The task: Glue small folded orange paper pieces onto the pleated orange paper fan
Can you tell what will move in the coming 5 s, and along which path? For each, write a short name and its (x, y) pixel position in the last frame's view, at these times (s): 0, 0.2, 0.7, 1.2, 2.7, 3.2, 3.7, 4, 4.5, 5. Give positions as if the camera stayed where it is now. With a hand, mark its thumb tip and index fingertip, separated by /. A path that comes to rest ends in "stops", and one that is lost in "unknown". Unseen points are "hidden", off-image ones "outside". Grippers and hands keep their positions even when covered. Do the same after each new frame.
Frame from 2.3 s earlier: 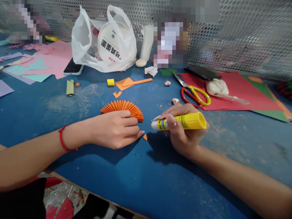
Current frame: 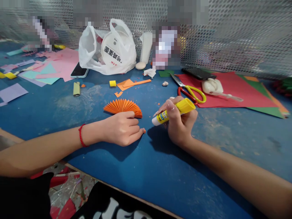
yellow glue stick: (174, 112) (178, 111) (171, 108) (170, 108) (163, 111) (155, 130) (152, 127) stops
pleated orange paper fan: (123, 108) (123, 108) (123, 108) (123, 108) (131, 111) (129, 123) stops
small folded orange paper piece: (144, 131) (145, 130) (140, 105) (142, 107) (144, 110) (138, 125) hidden hidden hidden hidden
left hand: (145, 131)/(136, 132) (145, 130)/(140, 130) (137, 104)/(137, 105) (139, 108)/(139, 107) (133, 114)/(138, 104) (131, 127)/(144, 122) (131, 126)/(142, 124) (131, 124)/(138, 123) (132, 125)/(132, 125) (132, 124)/(131, 124)
right hand: (167, 102)/(163, 114) (173, 99)/(167, 112) (145, 112)/(147, 108) (144, 108)/(147, 111) (151, 109)/(148, 112) (146, 125)/(141, 129) stops

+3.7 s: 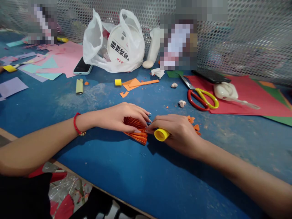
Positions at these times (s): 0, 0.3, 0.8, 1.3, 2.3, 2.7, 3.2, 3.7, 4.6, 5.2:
yellow glue stick: (162, 134) (162, 134) (163, 135) (161, 135) (163, 135) (158, 136) (168, 134) (182, 134) (187, 141) hidden
pleated orange paper fan: (136, 128) (135, 126) (135, 127) (135, 127) (137, 128) (138, 127) (143, 117) (147, 116) (154, 112) (152, 117)
left hand: (139, 131)/(151, 131) (139, 130)/(147, 129) (139, 130)/(140, 131) (139, 130)/(139, 130) (142, 129)/(140, 132) (144, 129)/(139, 133) (146, 125)/(150, 116) (142, 113)/(149, 112) (141, 112)/(145, 115) (141, 136)/(161, 112)
right hand: (154, 130)/(149, 133) (155, 129)/(150, 133) (152, 130)/(149, 135) (153, 131)/(149, 135) (154, 134)/(147, 131) (152, 130)/(146, 133) (161, 127)/(155, 128) (153, 135)/(157, 122) (161, 135)/(163, 139) unknown

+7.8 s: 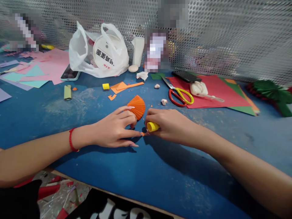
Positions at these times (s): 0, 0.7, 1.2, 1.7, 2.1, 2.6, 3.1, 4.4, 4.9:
yellow glue stick: (153, 127) (158, 122) (150, 125) (149, 126) (149, 127) (149, 128) (147, 127) (159, 145) (160, 124)
small folded orange paper piece: (143, 134) (143, 134) hidden hidden hidden hidden hidden (137, 132) (137, 130)
left hand: (134, 145)/(144, 135) (134, 145)/(140, 137) (134, 144)/(136, 138) (134, 144)/(135, 139) (134, 144)/(135, 139) (133, 145)/(134, 139) (133, 144)/(133, 140) (137, 136)/(138, 138) (136, 132)/(138, 130)
right hand: (148, 132)/(149, 128) (141, 121)/(151, 126) (136, 126)/(145, 129) (136, 126)/(145, 131) (137, 127)/(146, 131) (138, 128)/(148, 132) (135, 127)/(146, 132) (139, 140)/(142, 139) (147, 120)/(150, 124)

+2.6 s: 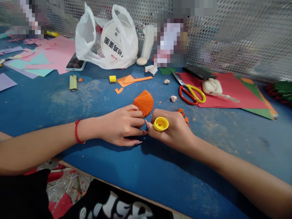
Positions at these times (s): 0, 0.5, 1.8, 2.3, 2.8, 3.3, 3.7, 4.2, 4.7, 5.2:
yellow glue stick: (160, 125) (158, 124) (174, 144) (174, 121) (175, 126) (157, 132) (152, 130) (168, 122) (173, 114) (176, 116)
small folded orange paper piece: hidden hidden (146, 128) (145, 126) (142, 135) (142, 134) (142, 134) (141, 134) (143, 132) (143, 132)
left hand: (141, 141)/(142, 135) (141, 140)/(141, 136) (147, 132)/(147, 134) (144, 127)/(146, 126) (141, 134)/(143, 129) (135, 143)/(128, 139) (136, 142)/(127, 139) (139, 140)/(131, 137) (144, 133)/(134, 134) (143, 134)/(137, 132)
right hand: (147, 124)/(158, 128) (145, 123)/(156, 128) (151, 137)/(154, 136) (159, 116)/(162, 120) (158, 118)/(162, 127) (138, 133)/(147, 135) (135, 129)/(146, 133) (156, 113)/(157, 124) (167, 100)/(165, 116) (172, 105)/(165, 117)

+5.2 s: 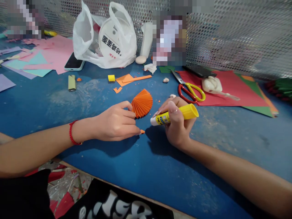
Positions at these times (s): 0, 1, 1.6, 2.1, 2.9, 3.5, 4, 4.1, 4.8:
yellow glue stick: (175, 115) (165, 117) (164, 117) (164, 114) (166, 121) (155, 132) (154, 132) (154, 132) (153, 130)
pleated orange paper fan: (141, 103) (141, 103) (141, 103) (139, 107) (134, 115) (134, 119) stops
small folded orange paper piece: (142, 131) (143, 118) (143, 118) (148, 114) (146, 116) (141, 126) hidden hidden hidden
left hand: (142, 133)/(136, 132) (142, 119)/(137, 119) (140, 116)/(142, 102) (134, 128)/(144, 106) (136, 139)/(140, 108) (139, 139)/(138, 111) (133, 125)/(135, 120) (129, 121)/(134, 121) (133, 125)/(133, 122)
right hand: (170, 104)/(164, 117) (148, 120)/(147, 119) (151, 119)/(149, 123) (153, 114)/(152, 119) (157, 119)/(151, 121) (148, 127)/(145, 129) (152, 126)/(145, 130) stops

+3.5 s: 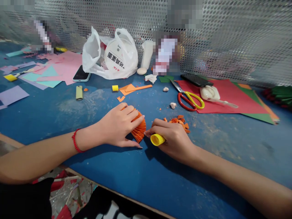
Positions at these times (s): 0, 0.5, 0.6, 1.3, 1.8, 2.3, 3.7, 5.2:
yellow glue stick: (158, 139) (156, 139) (157, 139) (156, 137) (157, 133) (156, 134) (155, 139) (157, 136)
pleated orange paper fan: (137, 127) (138, 126) (138, 126) (137, 126) (136, 125) (136, 126) (137, 120) (137, 124)
left hand: (142, 146)/(141, 118) (137, 132)/(138, 127) (132, 128)/(137, 128) (136, 132)/(136, 129) (135, 132)/(137, 128) (134, 136)/(138, 129) (142, 131)/(140, 129) (127, 131)/(131, 137)
right hand: (151, 134)/(148, 136) (154, 133)/(148, 136) (154, 133)/(147, 136) (153, 134)/(146, 135) (152, 132)/(149, 132) (152, 134)/(149, 133) (150, 131)/(145, 132) (153, 130)/(143, 121)

